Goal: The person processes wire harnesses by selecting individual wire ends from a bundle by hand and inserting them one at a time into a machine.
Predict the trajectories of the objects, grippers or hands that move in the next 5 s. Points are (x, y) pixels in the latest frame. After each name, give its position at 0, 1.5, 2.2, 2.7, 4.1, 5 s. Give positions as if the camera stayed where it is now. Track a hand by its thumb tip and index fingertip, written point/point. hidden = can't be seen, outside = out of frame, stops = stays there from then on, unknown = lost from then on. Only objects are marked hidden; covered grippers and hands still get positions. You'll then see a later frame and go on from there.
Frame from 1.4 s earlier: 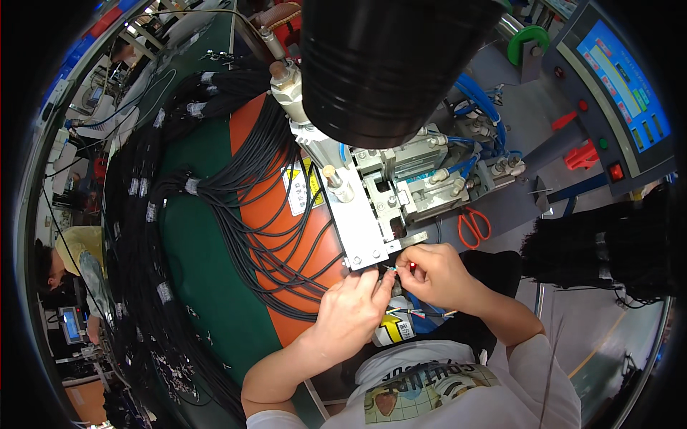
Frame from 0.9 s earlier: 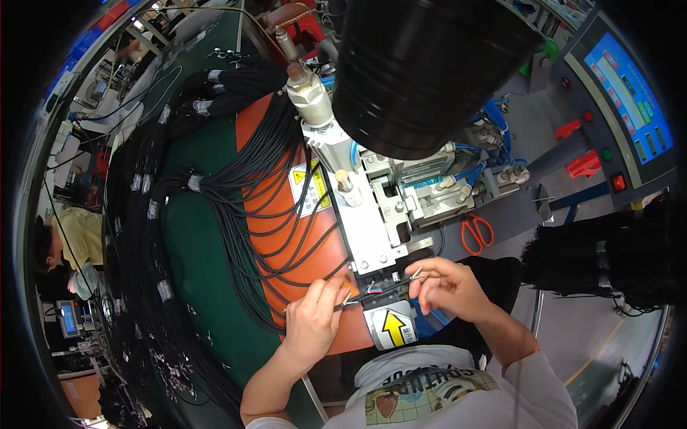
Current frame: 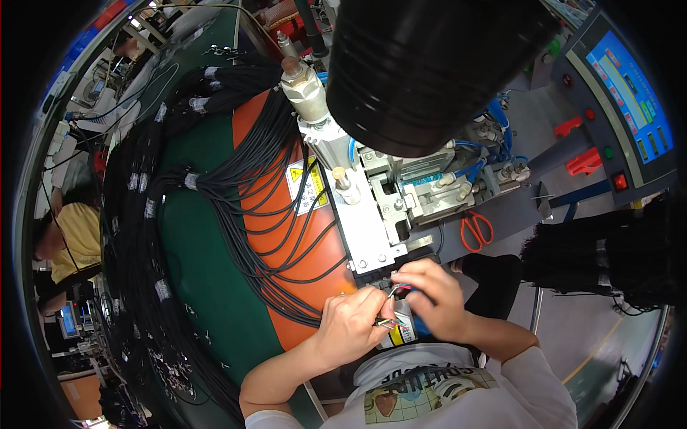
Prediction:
black cable with colored wire ends: (290, 300) (291, 302) (291, 304) (297, 281) hidden hidden
black cable with colored wire ends: hidden hidden hidden (274, 303) (296, 283) (294, 298)
left hand: (390, 310)/(381, 309) (378, 319)/(396, 283) (381, 309)/(393, 276) (349, 307)/(363, 288) (388, 302)/(385, 301) (376, 310)/(388, 278)
right hand: (404, 296)/(395, 276) (404, 283)/(410, 280) (405, 279)/(405, 273) (402, 275)/(406, 268) (406, 285)/(392, 279) (405, 284)/(407, 278)

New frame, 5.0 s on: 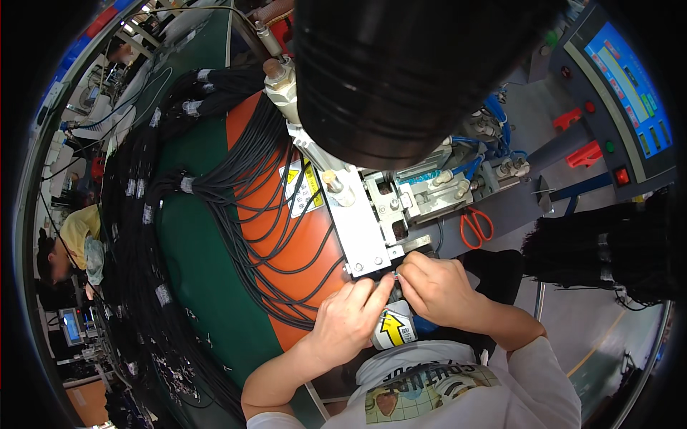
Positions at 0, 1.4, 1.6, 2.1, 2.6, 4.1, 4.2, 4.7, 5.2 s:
black cable with colored wire ends: hidden (277, 310) (272, 304) (289, 291) (292, 291) (292, 298) (292, 298) (295, 294) hidden
black cable with colored wire ends: hidden hidden hidden hidden hidden hidden hidden (277, 296) (293, 283)
left hand: (375, 310)/(387, 278) (359, 308)/(358, 284) (359, 314)/(358, 296) (388, 309)/(384, 301) (389, 303)/(382, 307) (377, 310)/(393, 278) (365, 310)/(382, 282) (360, 307)/(359, 290) (387, 309)/(383, 310)
right hand: (404, 284)/(406, 278) (375, 319)/(371, 305) (388, 301)/(383, 293) (397, 292)/(394, 282) (405, 285)/(391, 278) (403, 278)/(404, 273) (401, 280)/(404, 276) (380, 314)/(370, 304) (391, 303)/(389, 286)

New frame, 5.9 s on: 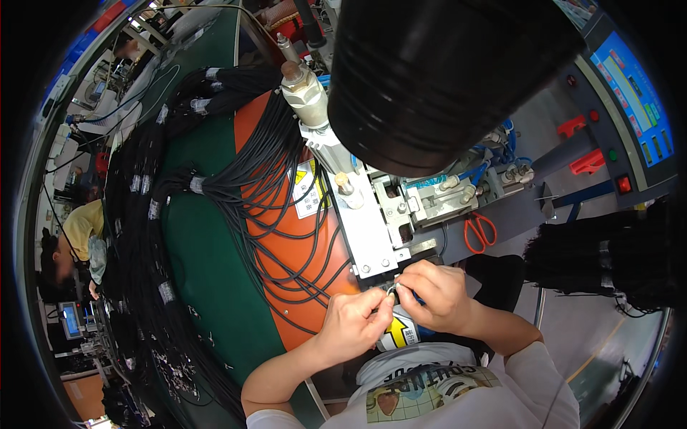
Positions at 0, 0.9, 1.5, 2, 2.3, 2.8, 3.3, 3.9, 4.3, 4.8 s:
black cable with colored wire ends: hidden hidden hidden hidden hidden hidden (274, 281) (304, 272) stops
left hand: (390, 303)/(387, 307) (381, 319)/(398, 282) (380, 317)/(396, 280) (380, 310)/(395, 280) (377, 307)/(394, 282) (345, 310)/(346, 294) (332, 327)/(339, 318) (377, 310)/(380, 303) (390, 313)/(383, 313) (388, 306)/(383, 308)
right hand: (403, 288)/(405, 284) (407, 285)/(411, 281) (407, 285)/(410, 280) (406, 278)/(408, 273) (405, 276)/(407, 276) (396, 280)/(401, 280) (384, 325)/(382, 303) (401, 309)/(386, 302) (394, 307)/(390, 292) (403, 297)/(390, 287)

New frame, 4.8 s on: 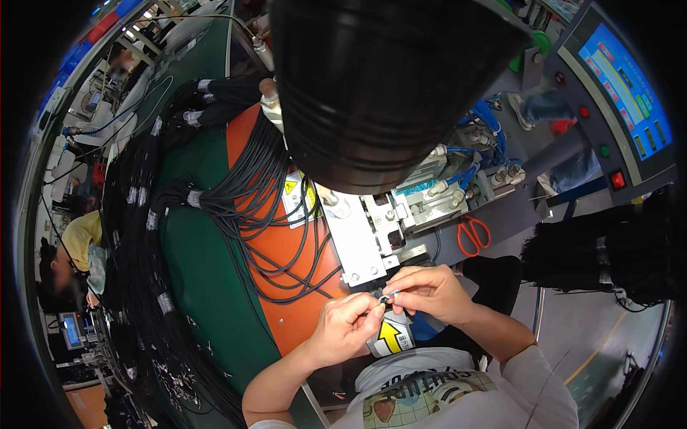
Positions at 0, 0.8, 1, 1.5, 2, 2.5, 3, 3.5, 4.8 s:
left hand: (382, 311)/(377, 314) (378, 311)/(374, 318) (378, 310)/(375, 318) (378, 309)/(374, 315) (379, 309)/(375, 314) (376, 313)/(370, 321) (374, 314)/(387, 292) (372, 318)/(390, 291) (363, 309)/(375, 291)
right hand: (397, 302)/(383, 293) (396, 298)/(384, 292) (396, 297)/(384, 293) (395, 296)/(384, 289) (397, 296)/(386, 291) (394, 302)/(385, 298) (400, 291)/(409, 290) (399, 291)/(401, 285) (395, 283)/(397, 278)

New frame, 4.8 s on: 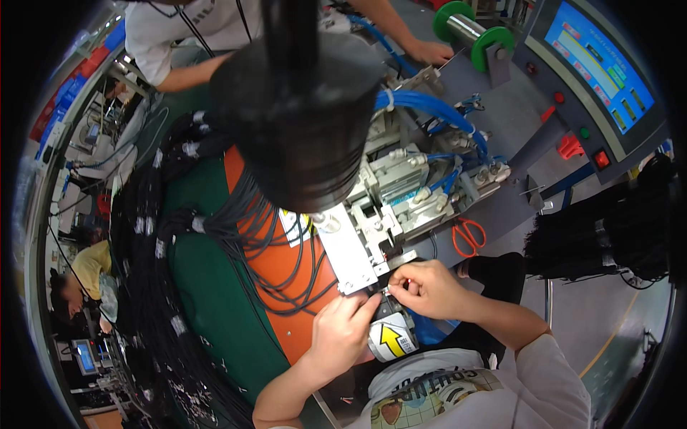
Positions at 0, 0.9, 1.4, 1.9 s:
black cable with colored wire ends: hidden (258, 331) (290, 298) (299, 294)
left hand: (366, 318)/(375, 300) (296, 391)/(300, 378) (375, 321)/(375, 309) (383, 315)/(378, 311)
right hand: (394, 291)/(396, 286) (394, 306)/(399, 301) (395, 313)/(385, 302) (390, 313)/(382, 303)

